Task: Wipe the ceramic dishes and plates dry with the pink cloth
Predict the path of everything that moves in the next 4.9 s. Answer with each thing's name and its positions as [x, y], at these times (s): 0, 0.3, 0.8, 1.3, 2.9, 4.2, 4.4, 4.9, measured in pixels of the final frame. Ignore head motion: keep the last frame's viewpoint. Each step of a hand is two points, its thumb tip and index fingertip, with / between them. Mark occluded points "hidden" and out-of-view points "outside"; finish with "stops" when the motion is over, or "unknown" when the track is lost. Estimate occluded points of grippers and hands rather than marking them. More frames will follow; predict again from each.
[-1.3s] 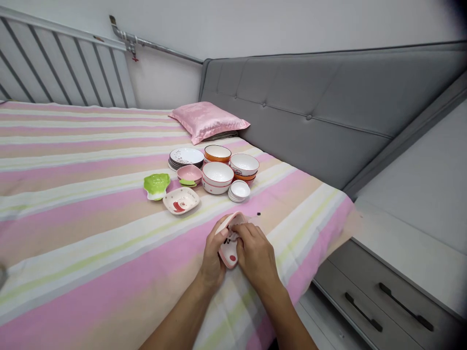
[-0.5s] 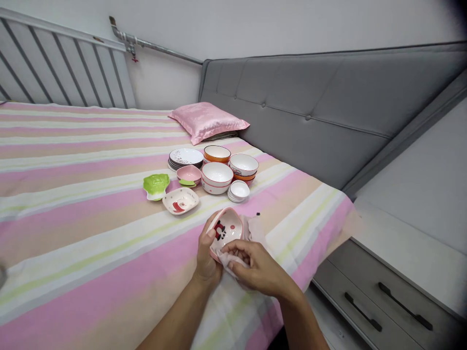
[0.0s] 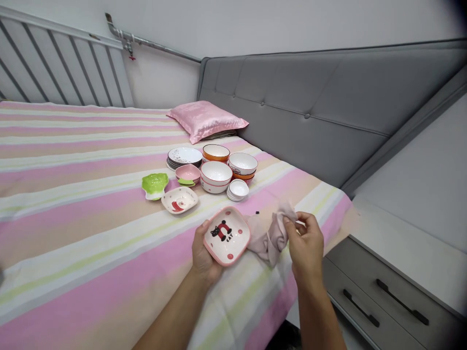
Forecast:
pink square cat dish: [227, 236] [238, 247] [240, 252] [239, 250] [239, 244] [232, 239] [232, 234] [229, 229]
pink cloth: [271, 234] [253, 219] [252, 227] [248, 225] [250, 224] [246, 224] [248, 230] [247, 244]
left hand: [210, 220]/[221, 215] [224, 221]/[239, 220] [232, 226]/[246, 225] [233, 228]/[244, 228] [235, 224]/[243, 219] [229, 228]/[235, 220] [226, 228]/[235, 221] [221, 231]/[228, 217]
right hand: [285, 217]/[292, 217] [255, 226]/[258, 226] [251, 230]/[259, 233] [249, 229]/[248, 230] [257, 229]/[254, 230] [247, 229]/[245, 232] [242, 228]/[239, 230] [231, 234]/[225, 229]

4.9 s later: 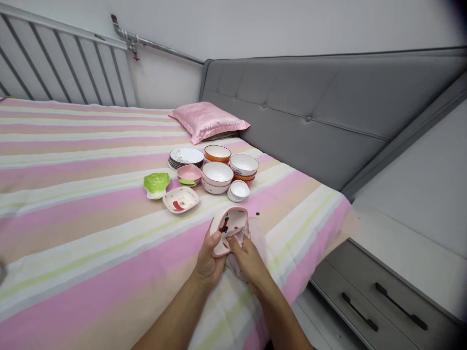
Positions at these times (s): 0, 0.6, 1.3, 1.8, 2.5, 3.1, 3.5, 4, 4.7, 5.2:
pink square cat dish: [229, 229] [246, 242] [231, 234] [232, 234] [219, 240] [138, 207] [75, 217] [94, 213] stops
pink cloth: [247, 245] [264, 243] [251, 227] [248, 230] [243, 235] [171, 223] [132, 219] [135, 208] stops
left hand: [222, 231]/[229, 218] [230, 223]/[249, 223] [230, 228]/[234, 215] [217, 218]/[230, 212] [214, 222]/[231, 220] [117, 197]/[155, 199] [54, 210]/[88, 205] [79, 210]/[97, 201] [85, 208]/[105, 202] [68, 213]/[85, 204]
right hand: [231, 235]/[226, 229] [265, 228]/[257, 223] [245, 230]/[244, 231] unknown

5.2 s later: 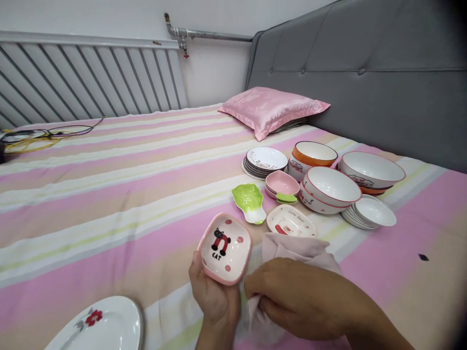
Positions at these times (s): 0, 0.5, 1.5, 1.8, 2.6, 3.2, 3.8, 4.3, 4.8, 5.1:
pink square cat dish: [224, 249] [219, 249] [222, 248] [224, 252] [240, 272] [238, 261] [241, 263] [235, 261] [232, 257] [231, 259]
pink cloth: [299, 259] [263, 296] [301, 284] [297, 286] [272, 279] [280, 278] [287, 285] stops
left hand: [198, 249]/[208, 233] [196, 249]/[218, 228] [192, 248]/[209, 228] [195, 249]/[212, 229] [226, 246]/[245, 238] [220, 240]/[238, 231] [221, 242]/[237, 233] [212, 242]/[230, 234] [206, 244]/[222, 232] [205, 246]/[223, 232]
right hand: [262, 292]/[263, 311] [252, 239]/[249, 250] [245, 230]/[242, 226] [243, 226]/[238, 216] [255, 216]/[247, 208] [258, 224]/[257, 219] [250, 229]/[255, 237] [251, 245]/[253, 245] [252, 239]/[253, 240] [246, 232]/[250, 237]

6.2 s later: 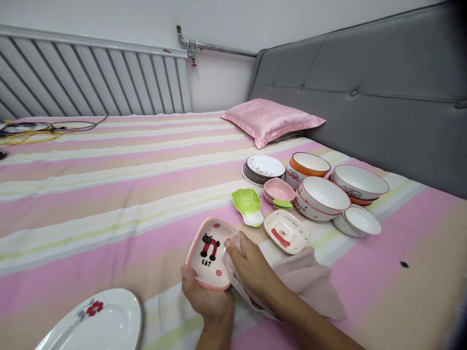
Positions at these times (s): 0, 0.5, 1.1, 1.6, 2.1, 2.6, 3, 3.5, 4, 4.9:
pink square cat dish: [212, 254] [212, 249] [241, 256] [240, 255] [239, 255] [244, 263] [245, 265] [237, 254] [227, 249] [215, 246]
pink cloth: [299, 284] [297, 284] [291, 292] [291, 291] [284, 286] [289, 295] [287, 296] [279, 283] [289, 284] [297, 281]
left hand: [186, 262]/[191, 239] [186, 262]/[193, 239] [219, 234]/[238, 231] [222, 234]/[236, 229] [221, 233]/[235, 228] [233, 236]/[244, 234] [235, 237]/[244, 236] [215, 235]/[231, 229] [202, 238]/[218, 226] [185, 247]/[199, 228]
right hand: [229, 239]/[229, 248] [220, 248]/[217, 248] [247, 231]/[255, 237] [239, 239]/[237, 223] [254, 230]/[240, 226] [247, 238]/[235, 239] [246, 237]/[236, 238] [247, 228]/[245, 230] [244, 227]/[246, 233] [236, 240]/[241, 253]

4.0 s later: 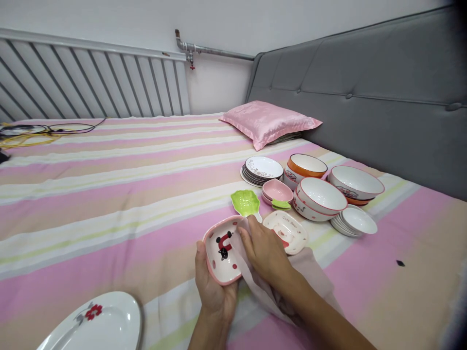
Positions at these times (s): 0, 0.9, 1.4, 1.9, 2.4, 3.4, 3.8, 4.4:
pink square cat dish: [226, 250] [215, 247] [231, 245] [235, 249] [222, 243] [211, 240] stops
pink cloth: [288, 284] [295, 280] [281, 283] [283, 287] [299, 276] [280, 296] [292, 283] [297, 272]
left hand: [202, 239]/[217, 227] [185, 248]/[199, 229] [197, 242]/[220, 228] [216, 235]/[227, 226] [199, 241]/[213, 227] [184, 243]/[201, 227] [186, 240]/[200, 227] [186, 240]/[198, 225]
right hand: [244, 228]/[245, 233] [235, 241]/[240, 254] [253, 226]/[257, 235] [249, 224]/[251, 227] [243, 234]/[245, 236] [230, 272]/[241, 287] [235, 303]/[244, 306] [237, 312]/[232, 321]

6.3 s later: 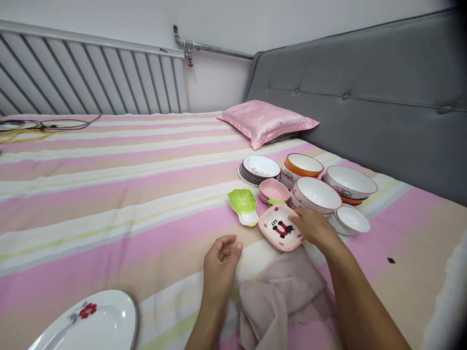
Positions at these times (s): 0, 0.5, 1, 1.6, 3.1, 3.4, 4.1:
pink square cat dish: [282, 227] [275, 235] stops
pink cloth: [286, 303] [286, 303] [286, 303] [286, 303] [286, 303] [286, 303] [238, 344]
small white plate with red flowers: [88, 324] [88, 324] [88, 324] outside [112, 281] [180, 248] [192, 250]
left hand: [242, 242]/[237, 238] [237, 242]/[233, 239] [195, 249]/[204, 245] [196, 245]/[206, 242] [178, 247]/[186, 231] [157, 251]/[182, 229] [163, 250]/[183, 232]
right hand: [292, 215]/[293, 222] [264, 220]/[264, 219] [122, 329]/[133, 295] outside/[121, 334] [166, 246]/[170, 242] [205, 235]/[208, 232] [246, 323]/[233, 331]

